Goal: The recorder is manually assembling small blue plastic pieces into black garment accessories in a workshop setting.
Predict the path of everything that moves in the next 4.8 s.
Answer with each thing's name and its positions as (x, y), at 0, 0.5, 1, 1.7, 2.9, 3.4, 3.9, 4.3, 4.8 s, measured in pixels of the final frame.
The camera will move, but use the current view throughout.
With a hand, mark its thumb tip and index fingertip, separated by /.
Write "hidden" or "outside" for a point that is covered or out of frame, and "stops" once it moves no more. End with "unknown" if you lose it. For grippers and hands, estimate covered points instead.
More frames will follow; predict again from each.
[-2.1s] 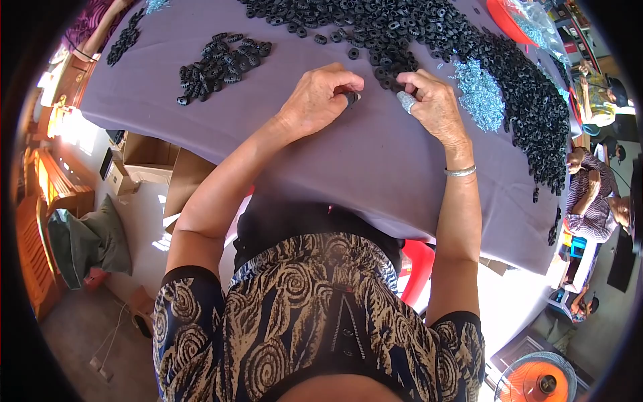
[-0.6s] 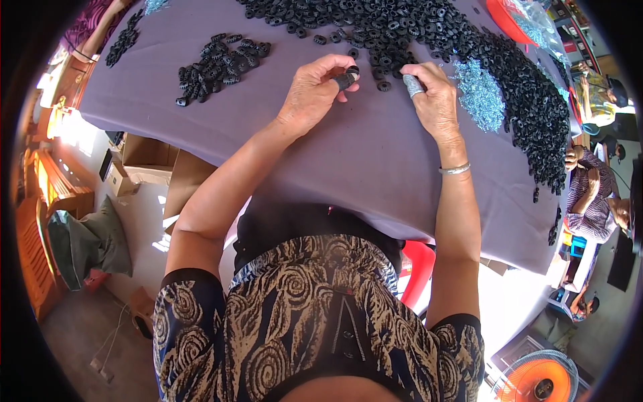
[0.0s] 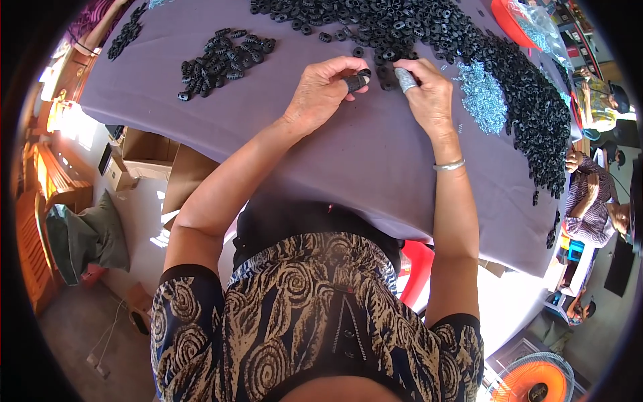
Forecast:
black oval plastic accessory: (365, 74) (362, 70) (363, 72) (373, 90) (374, 88) (371, 86) (372, 85) (380, 86) (378, 87)
left hand: (342, 85)/(368, 66) (351, 77)/(366, 64) (359, 78)/(367, 69) (367, 92)/(379, 82) (366, 92)/(379, 83) (364, 91)/(377, 81) (356, 91)/(377, 81) (360, 91)/(378, 81) (362, 91)/(378, 83)
right hand: (405, 76)/(398, 64) (391, 100)/(390, 92) (398, 104)/(389, 94) (392, 81)/(386, 71) (403, 81)/(394, 70) (412, 89)/(418, 88) (431, 101)/(435, 99) (398, 82)/(396, 77) (388, 84)/(385, 78)

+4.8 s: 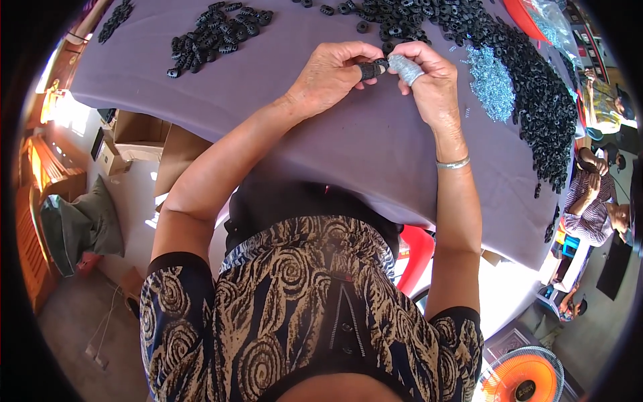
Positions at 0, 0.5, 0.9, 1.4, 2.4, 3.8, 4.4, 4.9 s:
black oval plastic ring: (402, 76) (402, 76) (400, 70) (397, 63) hidden hidden hidden hidden
left hand: (366, 68)/(384, 60) (372, 61)/(380, 53) (373, 60)/(380, 53) (375, 66)/(385, 60) (379, 77)/(390, 70) (378, 73)/(396, 71) (378, 70)/(391, 67) (376, 72)/(389, 72)
right hand: (394, 62)/(391, 55) (423, 58)/(422, 48) (409, 81)/(409, 74) (407, 62)/(404, 57) (396, 67)/(396, 65) (399, 64)/(399, 65) (414, 68)/(417, 72) (407, 69)/(411, 75)

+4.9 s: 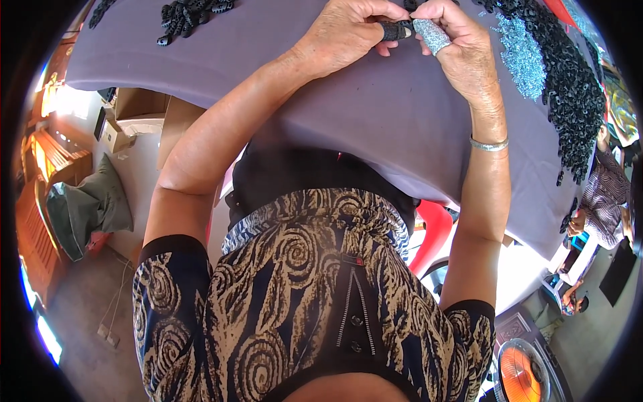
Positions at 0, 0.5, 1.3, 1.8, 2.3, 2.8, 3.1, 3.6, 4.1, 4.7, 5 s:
black oval plastic accessory: (407, 26) (411, 23) (421, 26) outside outside hidden hidden hidden hidden hidden hidden
black oval plastic accessory: hidden hidden hidden hidden (418, 21) (412, 20) (411, 19) (399, 15) (395, 14) (403, 22) (399, 25)
left hand: (399, 29)/(414, 30) (392, 29)/(412, 25) (406, 32)/(421, 18) outside outside (345, 9)/outside (362, 25)/outside (369, 16)/(398, 4) (386, 17)/(403, 10) (387, 24)/(407, 18) (382, 28)/(404, 22)
right hand: (438, 27)/(443, 34) (426, 20)/(424, 18) (436, 9)/(422, 45) (441, 9)/(432, 32) (440, 14)/(444, 7) (420, 29)/(424, 19) (415, 25)/(421, 18) (404, 25)/(407, 17) (498, 79)/(502, 83) (424, 8)/(420, 2) (411, 19)/(407, 12)

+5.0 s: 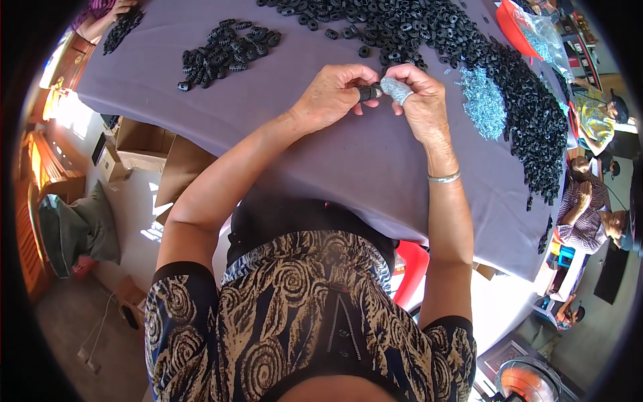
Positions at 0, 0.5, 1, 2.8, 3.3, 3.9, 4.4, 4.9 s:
black oval plastic accessory: (377, 88) (365, 78) stops
left hand: (363, 91)/(380, 85) (361, 80)/(373, 75) (355, 80)/(370, 70) (365, 82)/(370, 78) (367, 82)/(370, 78) unknown
right hand: (386, 82)/(384, 77) (379, 88)/(378, 73) (380, 89)/(379, 69) (396, 70)/(392, 101) (395, 70)/(392, 102) (394, 70)/(391, 100) (385, 73)/(385, 93) (383, 76)/(382, 90)

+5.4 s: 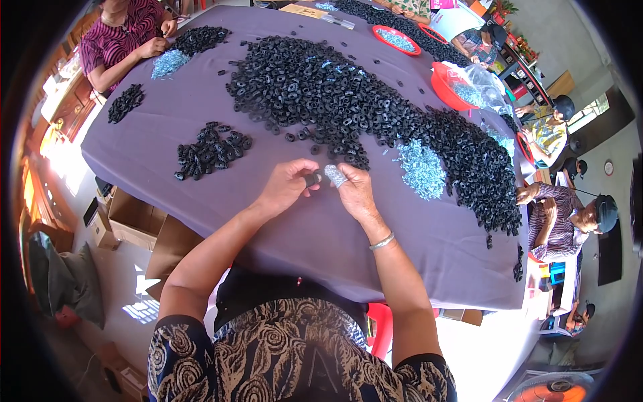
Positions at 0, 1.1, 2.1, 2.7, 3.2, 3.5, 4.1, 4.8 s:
right hand: (329, 170)/(333, 181) (328, 171)/(336, 182) (328, 172)/(336, 181) (334, 170)/(333, 170) (393, 140)/(394, 135) (382, 137)/(391, 130) (376, 138)/(379, 128) (351, 155)/(351, 149)

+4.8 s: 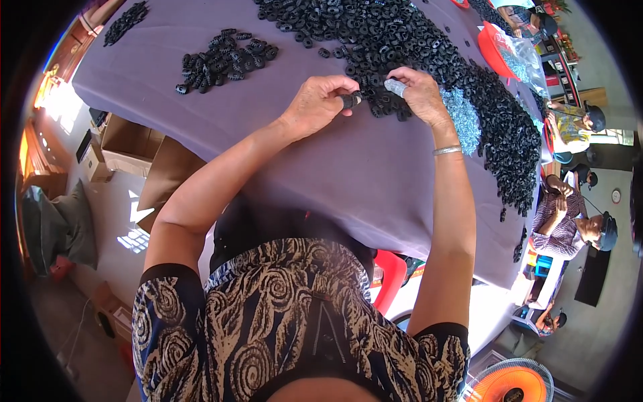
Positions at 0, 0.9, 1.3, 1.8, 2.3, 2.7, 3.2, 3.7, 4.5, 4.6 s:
black oval plastic accessory: (358, 95) (355, 94) (357, 95) (355, 94) (352, 95) (351, 97) (352, 91) (344, 97) (352, 93) (352, 93)
left hand: (349, 99)/(360, 93) (355, 98)/(358, 93) (355, 98)/(358, 94) (347, 97)/(357, 89) (349, 98)/(356, 92) (350, 99)/(355, 95) (345, 93)/(355, 87) (341, 99)/(346, 95) (350, 97)/(355, 92) (351, 96)/(355, 92)
right hand: (387, 86)/(388, 79) (395, 113)/(405, 100) (402, 93)/(406, 85) (389, 98)/(392, 90) (396, 104)/(397, 97) (404, 99)/(401, 94) (414, 91)/(410, 88) (406, 95)/(407, 93) (422, 98)/(421, 89) (424, 102)/(422, 94)

